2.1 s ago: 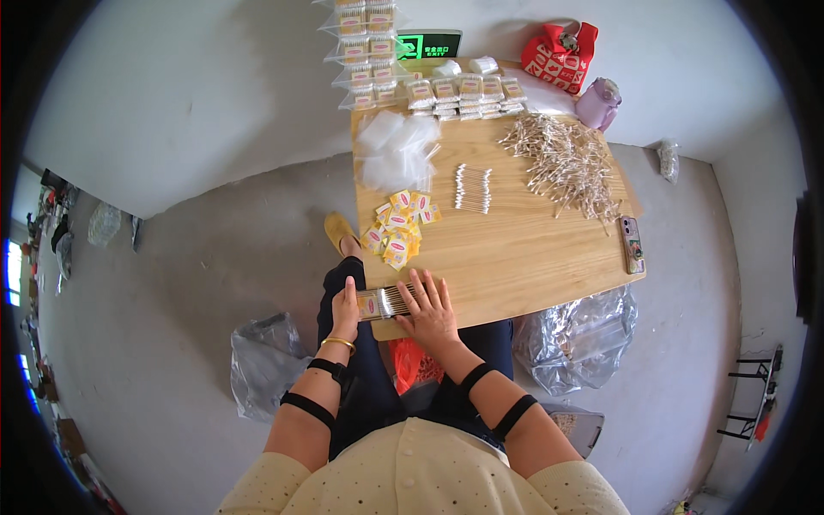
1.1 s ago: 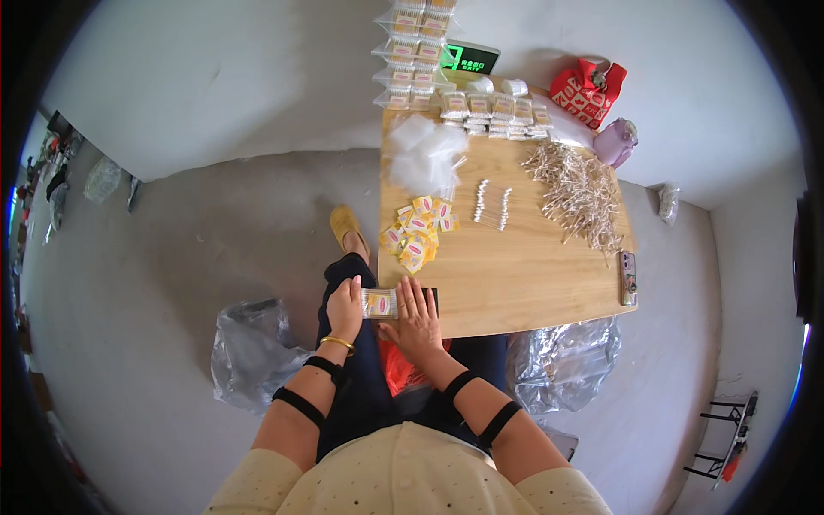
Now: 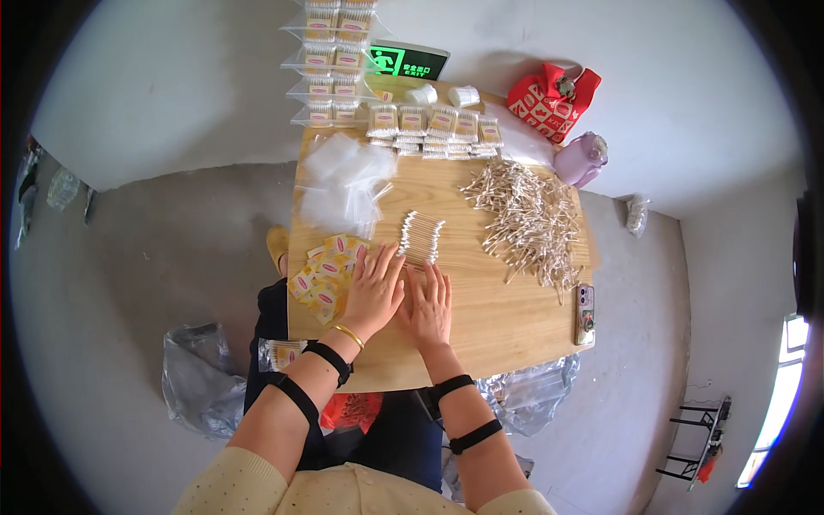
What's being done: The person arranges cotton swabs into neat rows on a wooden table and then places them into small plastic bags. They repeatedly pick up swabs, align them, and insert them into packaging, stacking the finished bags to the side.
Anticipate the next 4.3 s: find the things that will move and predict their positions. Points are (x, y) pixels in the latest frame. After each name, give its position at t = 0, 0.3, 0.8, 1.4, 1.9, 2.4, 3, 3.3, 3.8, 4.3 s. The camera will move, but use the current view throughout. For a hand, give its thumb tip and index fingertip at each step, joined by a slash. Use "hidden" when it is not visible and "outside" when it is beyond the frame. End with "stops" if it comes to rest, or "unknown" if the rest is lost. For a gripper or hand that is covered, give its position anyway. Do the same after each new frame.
row of cotton swabs: (418, 251) (420, 250) (419, 251) (417, 254) (416, 256) (416, 256) (412, 267) (410, 286) (398, 305) (397, 304)
left hand: (400, 283)/(400, 256) (405, 286)/(401, 258) (405, 286)/(398, 265) (403, 287)/(397, 266) (404, 286)/(398, 266) (404, 286)/(400, 266) (409, 289)/(405, 255) (405, 312)/(400, 273) (388, 337)/(379, 296) (389, 334)/(385, 296)
right hand: (399, 298)/(411, 265) (405, 295)/(416, 265) (411, 282)/(416, 259) (417, 270)/(418, 254) (421, 262)/(419, 250) (427, 255)/(421, 246) (424, 262)/(419, 253) (424, 283)/(419, 272) (408, 303)/(410, 301) (405, 300)/(408, 300)

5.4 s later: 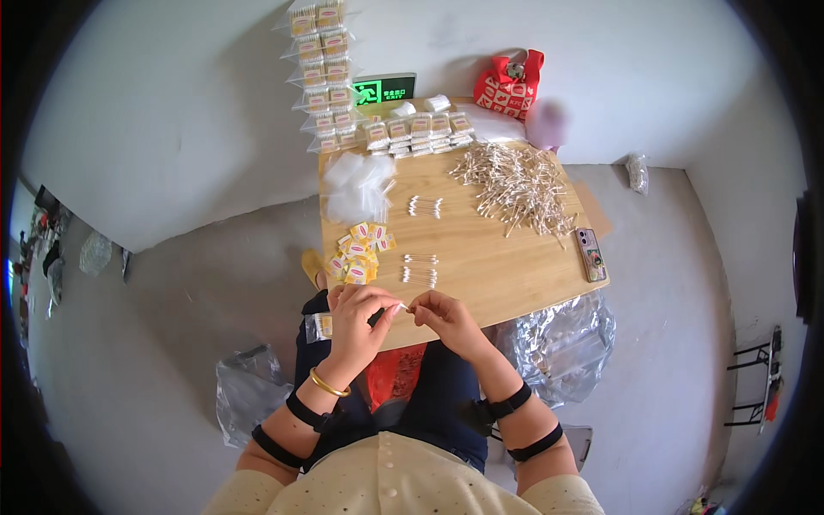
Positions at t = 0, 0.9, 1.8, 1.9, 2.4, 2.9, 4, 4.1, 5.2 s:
row of cotton swabs: (420, 270) (420, 270) (420, 270) (420, 270) (417, 272) (415, 273) (409, 289) (409, 290) (381, 314)
single cotton swab: (408, 308) (385, 328) (406, 328) (432, 292) hidden hidden hidden hidden hidden
left hand: (397, 308)/(395, 304) (373, 326)/(369, 329) (404, 334)/(397, 324) (402, 332)/(393, 316) (404, 344)/(399, 331) (409, 335)/(405, 324) (414, 311)/(394, 275) (413, 311)/(393, 276) (375, 317)/(375, 297)
right hand: (414, 310)/(410, 309) (396, 329)/(391, 328) (414, 326)/(414, 326) (431, 295)/(432, 293) (428, 271)/(427, 264) (422, 282)/(420, 259) (402, 313)/(422, 277) (402, 312)/(422, 277) (379, 336)/(387, 296)

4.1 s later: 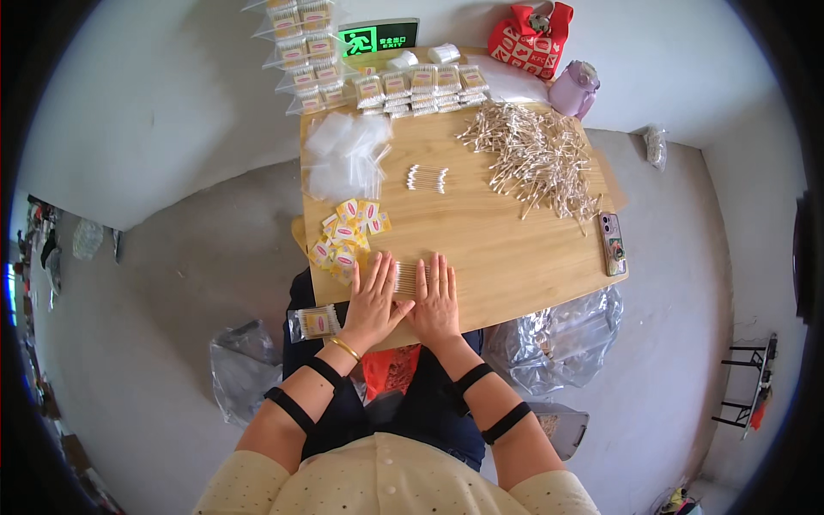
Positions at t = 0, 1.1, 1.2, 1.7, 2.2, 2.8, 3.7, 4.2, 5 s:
row of cotton swabs: (407, 278) (375, 306) (375, 306) hidden hidden (374, 307) stops
single cotton swab: hidden hidden hidden hidden hidden hidden (370, 295) (377, 333) hidden
left hand: (411, 302)/(389, 259) (368, 308)/(368, 286) (368, 312)/(369, 289) (349, 321)/(350, 298) (349, 326)/(353, 303) (358, 330)/(361, 303) (362, 325)/(356, 305) (371, 333)/(368, 329) (372, 379)/(367, 360)
right hand: (399, 301)/(423, 261) (373, 326)/(382, 283) (372, 327)/(381, 283) unknown

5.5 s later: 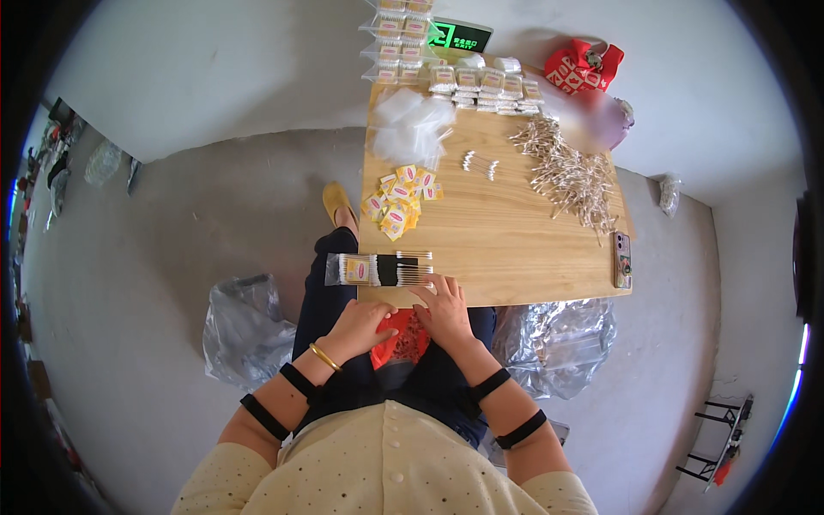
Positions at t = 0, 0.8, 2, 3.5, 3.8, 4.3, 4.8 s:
single cotton swab: hidden hidden (410, 287) (434, 331) hidden hidden hidden
left hand: (394, 333)/(392, 312) (395, 329)/(392, 317) (401, 290)/(398, 287) (380, 321)/(379, 302) (388, 325)/(386, 309) (414, 302)/(415, 285) (400, 297)/(399, 282)
right hand: (420, 307)/(413, 290) (420, 298)/(414, 282) (416, 291)/(416, 286) (444, 333)/(446, 326) (439, 305)/(440, 300) (480, 208)/(481, 201) (477, 186)/(478, 183)

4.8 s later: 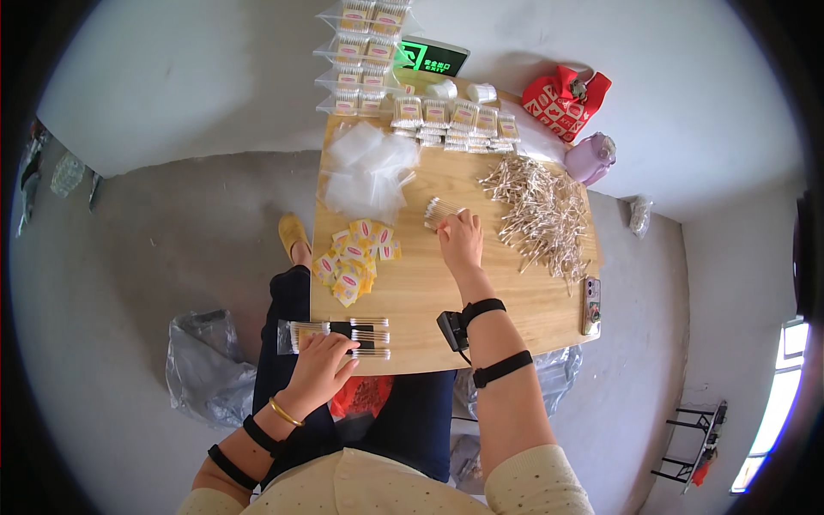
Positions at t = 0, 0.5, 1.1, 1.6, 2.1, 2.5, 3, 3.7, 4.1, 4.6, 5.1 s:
single cotton swab: (440, 229) (421, 313) (420, 309) (424, 312) (424, 312) (424, 312) (427, 315) (430, 320) (419, 326) (371, 308) (370, 310)
single cotton swab: hidden hidden hidden (379, 355) (431, 313) (418, 305) (397, 324) (420, 332) (416, 328) hidden hidden
left hand: (356, 363)/(355, 347) (371, 374)/(373, 359) (375, 369)/(375, 354) (368, 354)/(367, 349) (361, 396)/(356, 386) (364, 392)/(365, 374) (393, 327)/(384, 318) (365, 404)/(372, 385) (360, 403)/(366, 385) (361, 397)/(364, 381) (367, 393)/(369, 377)
right hand: (440, 233)/(441, 230) (426, 318)/(429, 315) (413, 331)/(416, 329) (395, 375)/(385, 369) (437, 327)/(441, 321) (425, 317)/(430, 313) (404, 334)/(408, 329) (433, 327)/(435, 324) (426, 327)/(428, 325) (385, 303)/(384, 302) (384, 305)/(381, 302)

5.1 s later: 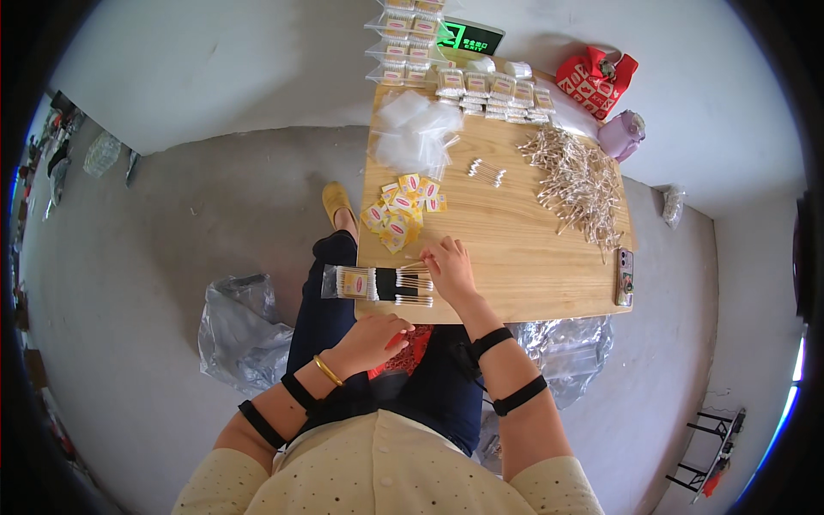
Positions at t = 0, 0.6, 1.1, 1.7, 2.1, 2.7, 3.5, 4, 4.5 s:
left hand: (406, 344)/(409, 329) (403, 335)/(407, 311) (413, 317)/(404, 272) (390, 325)/(379, 281) (392, 332)/(383, 295) (392, 332)/(382, 295) (394, 329)/(384, 294) stops
right hand: (427, 260)/(424, 257) (422, 271)/(421, 268) (432, 261)/(432, 260) (429, 309)/(426, 298) (422, 318)/(415, 300) (420, 301)/(416, 288) (418, 295)/(414, 284) (419, 289)/(413, 277) (424, 277)/(418, 267)

